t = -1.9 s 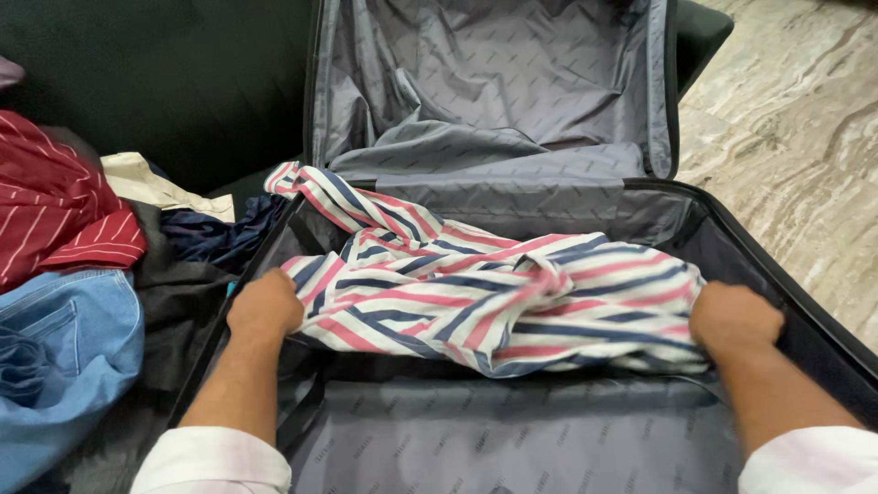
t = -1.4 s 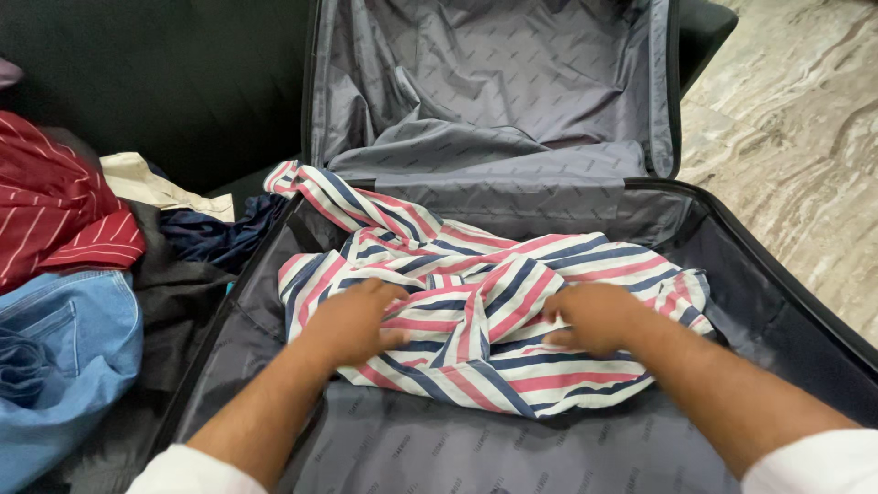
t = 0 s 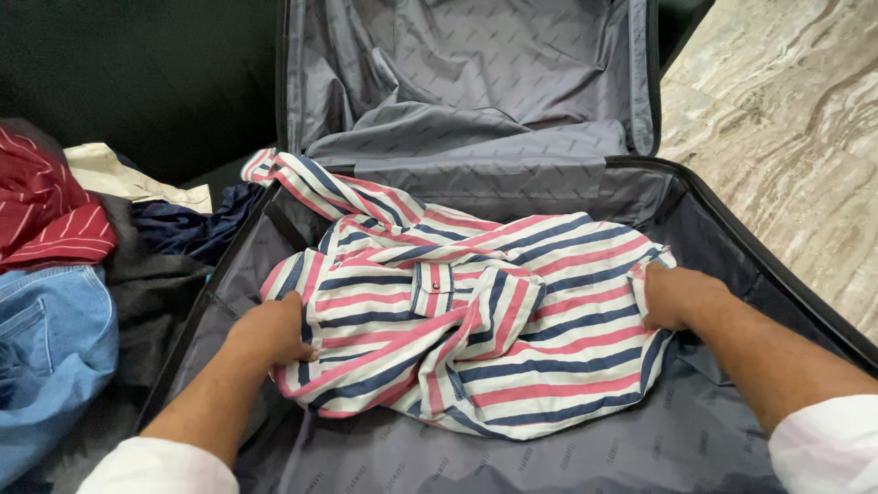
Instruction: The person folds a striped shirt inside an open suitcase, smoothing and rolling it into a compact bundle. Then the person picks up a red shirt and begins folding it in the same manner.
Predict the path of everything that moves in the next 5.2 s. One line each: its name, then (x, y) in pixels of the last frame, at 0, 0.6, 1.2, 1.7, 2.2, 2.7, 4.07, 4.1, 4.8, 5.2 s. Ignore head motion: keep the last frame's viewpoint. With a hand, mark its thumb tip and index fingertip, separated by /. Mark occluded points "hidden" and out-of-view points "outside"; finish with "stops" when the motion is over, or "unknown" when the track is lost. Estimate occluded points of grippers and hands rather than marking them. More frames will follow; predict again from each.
pink, navy and white striped shirt: (473, 316) (471, 325) (469, 325) (480, 350) (484, 352) (483, 349) stops
left hand: (309, 358)/(289, 314) (331, 343)/(311, 312) (356, 438)/(366, 403) (374, 480)/(381, 455) (314, 316)/(278, 290) (301, 331)/(299, 326) (427, 382)/(417, 371) (426, 380)/(416, 368) (431, 392)/(441, 385) (393, 350)/(382, 328)
right hand: (647, 329)/(658, 280) (657, 302)/(651, 287) (591, 384)/(582, 358) (609, 437)/(616, 427) (630, 323)/(662, 278) (662, 336)/(662, 321) (591, 384)/(581, 385) (597, 388)/(586, 387) (543, 292)/(537, 280) (576, 326)/(581, 305)

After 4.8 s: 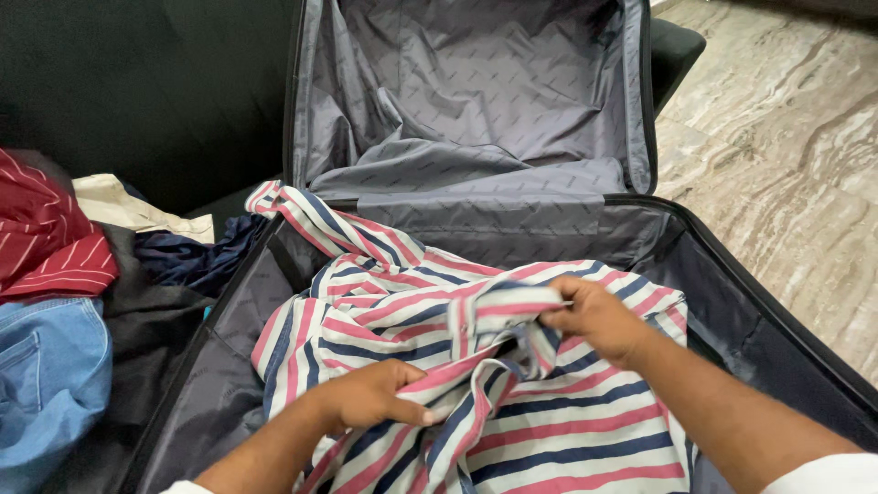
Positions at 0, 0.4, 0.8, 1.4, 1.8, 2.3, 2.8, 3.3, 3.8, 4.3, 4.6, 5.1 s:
pink, navy and white striped shirt: (480, 373) (479, 372) (478, 371) (476, 374) (476, 374) (476, 376) (476, 372) (475, 372) (475, 373) (474, 373) (479, 393) (503, 388)
left hand: (431, 420)/(441, 413) (394, 377)/(383, 354) (489, 432)/(470, 383) (431, 426)/(428, 378) (424, 392)/(415, 365) (411, 401)/(398, 364) (459, 471)/(470, 424) (461, 489)/(475, 482) (334, 489)/(347, 474) (294, 493)/(305, 489) (304, 493)/(312, 490) (384, 322)/(381, 299)
right hand: (542, 319)/(536, 307) (575, 353)/(581, 332) (528, 370)/(511, 324) (584, 407)/(563, 392) (566, 354)/(560, 289) (585, 346)/(586, 316) (567, 342)/(570, 315) (539, 316)/(522, 311) (634, 449)/(619, 398) (743, 454)/(713, 436) outside (619, 323)/(603, 291)

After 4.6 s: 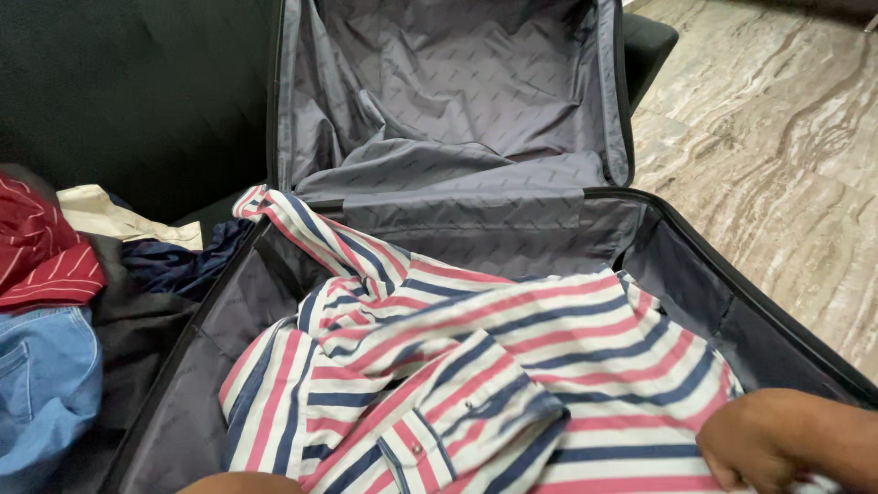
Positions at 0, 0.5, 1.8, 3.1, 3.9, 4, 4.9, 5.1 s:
pink, navy and white striped shirt: (473, 388) (497, 383) (475, 372) (474, 369) stops
left hand: outside/(310, 491) (377, 322)/(373, 299) (380, 319)/(369, 285) (306, 289)/(298, 292) (326, 298)/(294, 283) (326, 304)/(288, 292) (343, 265)/(322, 241) (345, 264)/(324, 236)
right hand: (777, 492)/outside (608, 315)/(592, 285) (606, 316)/(612, 307) (636, 282)/(637, 285) (601, 300)/(615, 304) (601, 309)/(615, 311) (561, 320)/(567, 287) (568, 334)/(577, 302)

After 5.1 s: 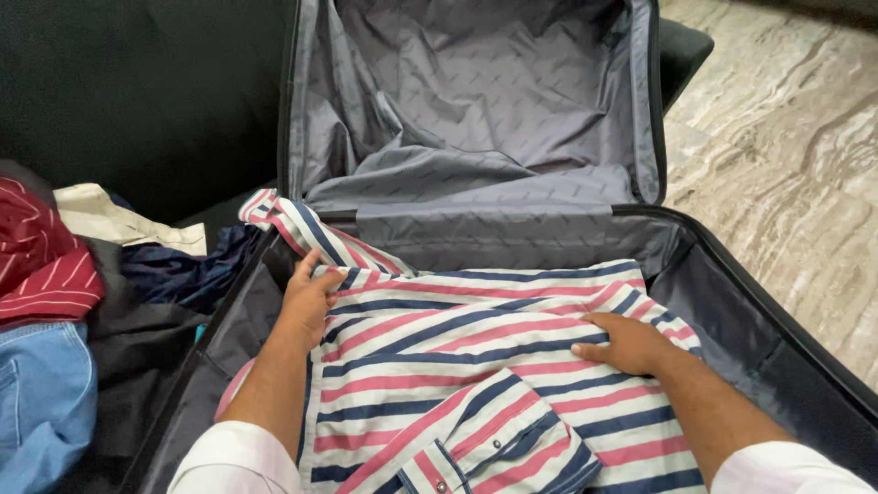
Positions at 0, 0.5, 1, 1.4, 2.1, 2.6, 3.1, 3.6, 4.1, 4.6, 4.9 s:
pink, navy and white striped shirt: (480, 381) (494, 387) (472, 397) stops
left hand: (346, 276)/(324, 246) (323, 238)/(326, 234) (430, 400)/(443, 362) (387, 355)/(379, 306) (324, 333)/(300, 316) (323, 343)/(327, 332) (328, 333)/(331, 303) (300, 334)/(306, 330) (306, 337)/(298, 341) (428, 406)/(447, 364) (435, 414)/(450, 384)
right hand: (576, 353)/(585, 318) (580, 352)/(591, 316) (535, 320)/(542, 297) (500, 292)/(495, 291) (627, 316)/(666, 301) (550, 327)/(548, 301) (563, 340)/(560, 309) (603, 400)/(588, 385) (595, 341)/(609, 353) (638, 329)/(667, 327) (659, 271)/(655, 272)

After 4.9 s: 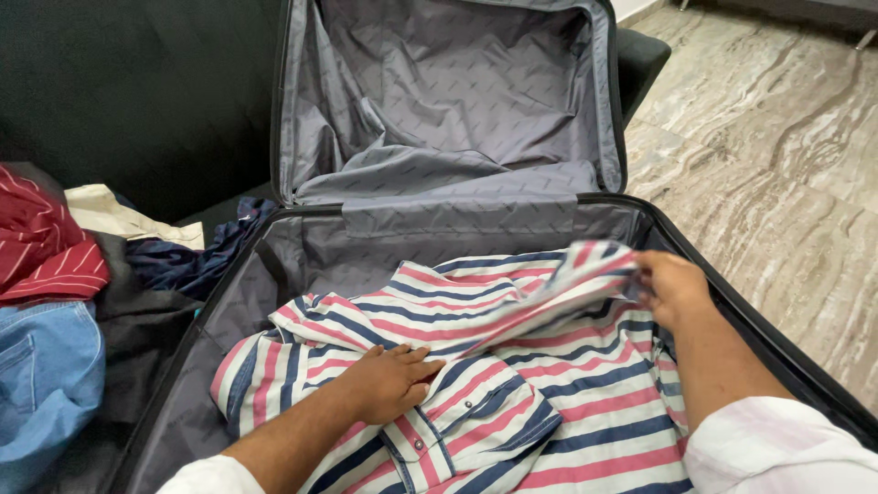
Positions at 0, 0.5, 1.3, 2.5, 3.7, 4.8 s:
left hand: (424, 389)/(439, 363) (418, 381)/(432, 362) (402, 336)/(386, 284) (311, 310)/(289, 311) (263, 303)/(249, 305) (351, 347)/(336, 304)
right hand: (640, 257)/(637, 259) (559, 339)/(573, 313) (504, 225)/(486, 230) (556, 293)/(560, 296) (627, 320)/(635, 318) (619, 335)/(625, 304)

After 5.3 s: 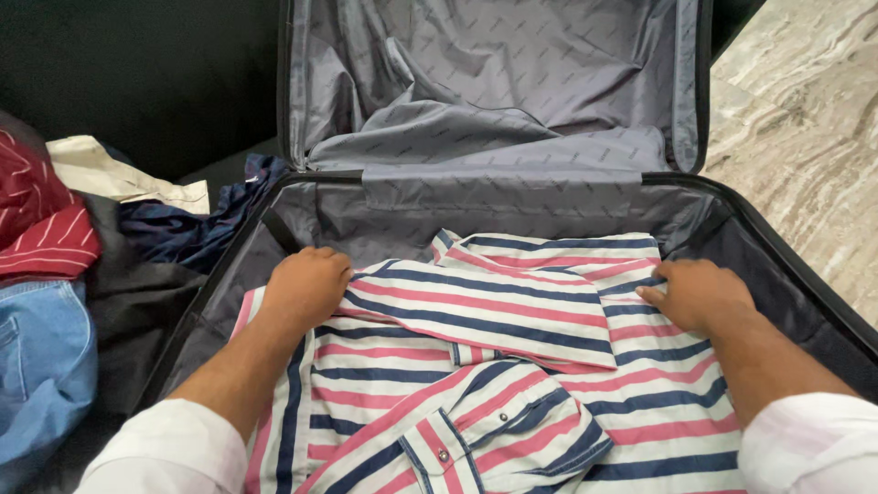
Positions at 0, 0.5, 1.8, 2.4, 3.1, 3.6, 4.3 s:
pink, navy and white striped shirt: (491, 368) (487, 364) (495, 350) (502, 382) (496, 381) (494, 380) (486, 379)
left hand: (351, 272)/(344, 273) (353, 275)/(348, 272) (340, 300)/(331, 289) (318, 332)/(323, 316) (304, 329)/(303, 318) (328, 352)/(318, 341) (397, 378)/(404, 322)
right hand: (641, 290)/(656, 271) (610, 274)/(616, 239) (608, 278)/(610, 264) (650, 348)/(636, 329) (637, 350)/(660, 353) (635, 342)/(634, 326) (536, 388)/(524, 330)

